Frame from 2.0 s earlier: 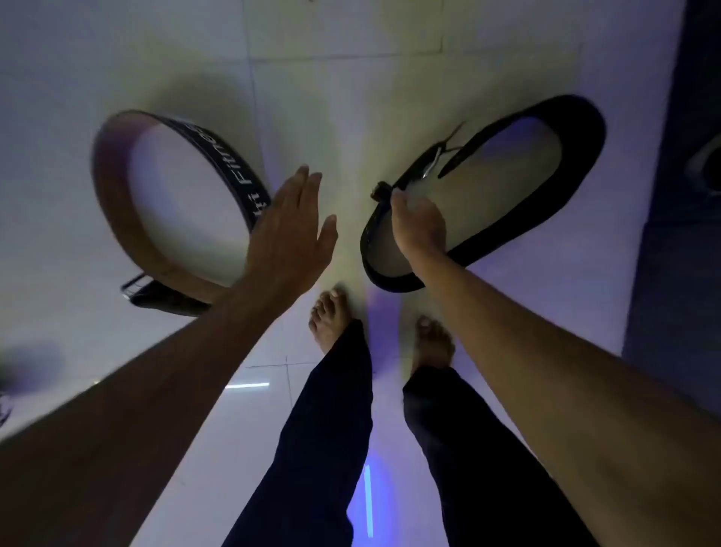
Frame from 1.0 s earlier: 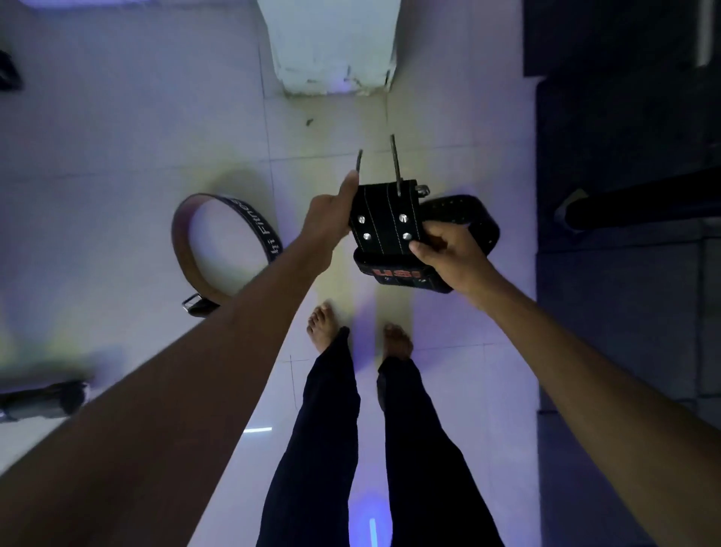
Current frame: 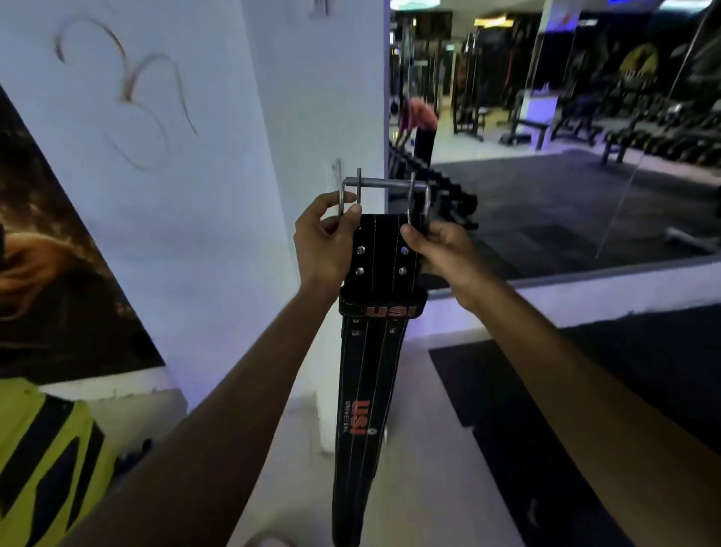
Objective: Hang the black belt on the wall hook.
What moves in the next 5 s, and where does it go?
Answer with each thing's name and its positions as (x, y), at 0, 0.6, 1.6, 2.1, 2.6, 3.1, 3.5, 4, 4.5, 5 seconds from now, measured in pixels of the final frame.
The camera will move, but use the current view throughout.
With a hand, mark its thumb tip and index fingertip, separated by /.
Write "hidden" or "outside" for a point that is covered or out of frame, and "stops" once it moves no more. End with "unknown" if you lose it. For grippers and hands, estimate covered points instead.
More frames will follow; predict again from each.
black USI weightlifting belt: (370, 361) (364, 239) (372, 210) (386, 196) (382, 191) (371, 211) (377, 244) (402, 248) (389, 244) (404, 230)
left hand: (354, 210)/(357, 203) outside outside outside outside (358, 220)/(354, 230) (347, 259)/(355, 248) (362, 244)/(370, 279) (343, 5)/outside (346, 41)/(345, 38)
right hand: (403, 231)/(399, 238) (377, 134)/(385, 97) (375, 330)/(377, 317) outside outside outside outside outside outside (417, 17)/outside

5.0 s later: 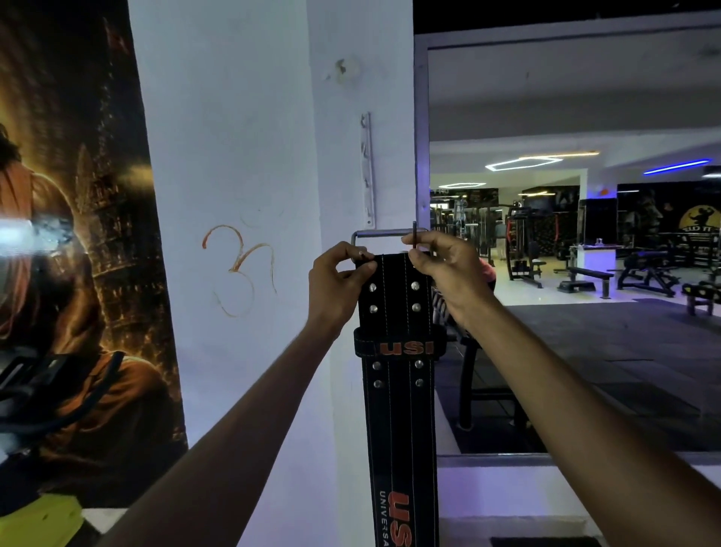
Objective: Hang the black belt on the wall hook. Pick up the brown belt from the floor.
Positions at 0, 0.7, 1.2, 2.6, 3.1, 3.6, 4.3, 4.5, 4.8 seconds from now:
black USI weightlifting belt: (400, 400) (463, 285) (359, 257) (359, 255) (352, 242) (334, 301) stops
left hand: (367, 268)/(366, 267) (383, 248)/(384, 243) (365, 229)/(361, 224) (354, 218)/(350, 222) (356, 252)/(354, 245) (341, 296)/(342, 295) outside outside outside
right hand: (413, 256)/(407, 242) (419, 240)/(421, 231) (390, 224)/(390, 217) (377, 219)/(390, 210) (381, 254)/(388, 241) (386, 306)/(385, 297) outside outside outside

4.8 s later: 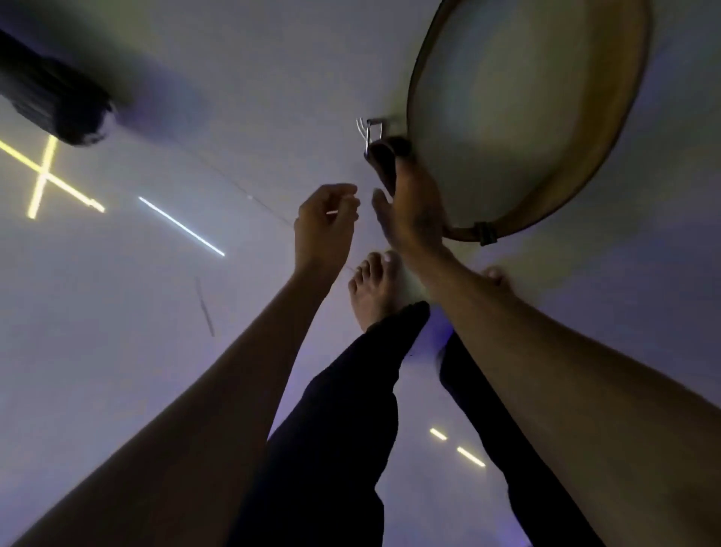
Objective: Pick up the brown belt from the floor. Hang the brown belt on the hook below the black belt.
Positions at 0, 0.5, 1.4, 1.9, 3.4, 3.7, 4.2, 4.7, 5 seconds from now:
brown and black Rishi Fitness belt: (524, 124) outside hidden hidden hidden hidden hidden hidden hidden
left hand: (345, 200)/(356, 192) (630, 59)/(594, 84) unknown
right hand: (376, 186)/(388, 165) outside/(706, 156) unknown

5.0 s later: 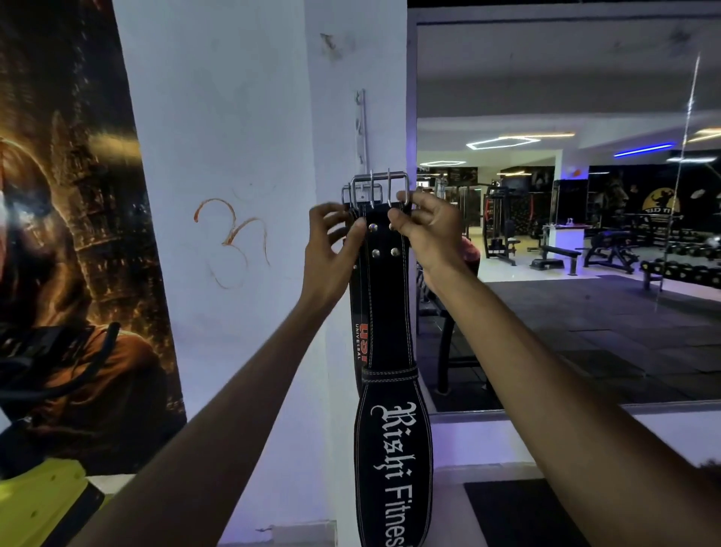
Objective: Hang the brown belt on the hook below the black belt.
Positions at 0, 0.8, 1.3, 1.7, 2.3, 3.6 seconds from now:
brown and black Rishi Fitness belt: (389, 378) (399, 367) (403, 329) (377, 286) (365, 251) (364, 233)
left hand: (362, 223)/(347, 214) (381, 224)/(384, 207) (383, 211)/(387, 197) (366, 189)/(364, 177) (359, 163)/(347, 143) (358, 138)/(353, 142)
right hand: (390, 216)/(401, 198) (409, 224)/(407, 193) (404, 206)/(407, 186) (379, 184)/(386, 166) (369, 157)/(368, 153) (362, 133)/(373, 131)

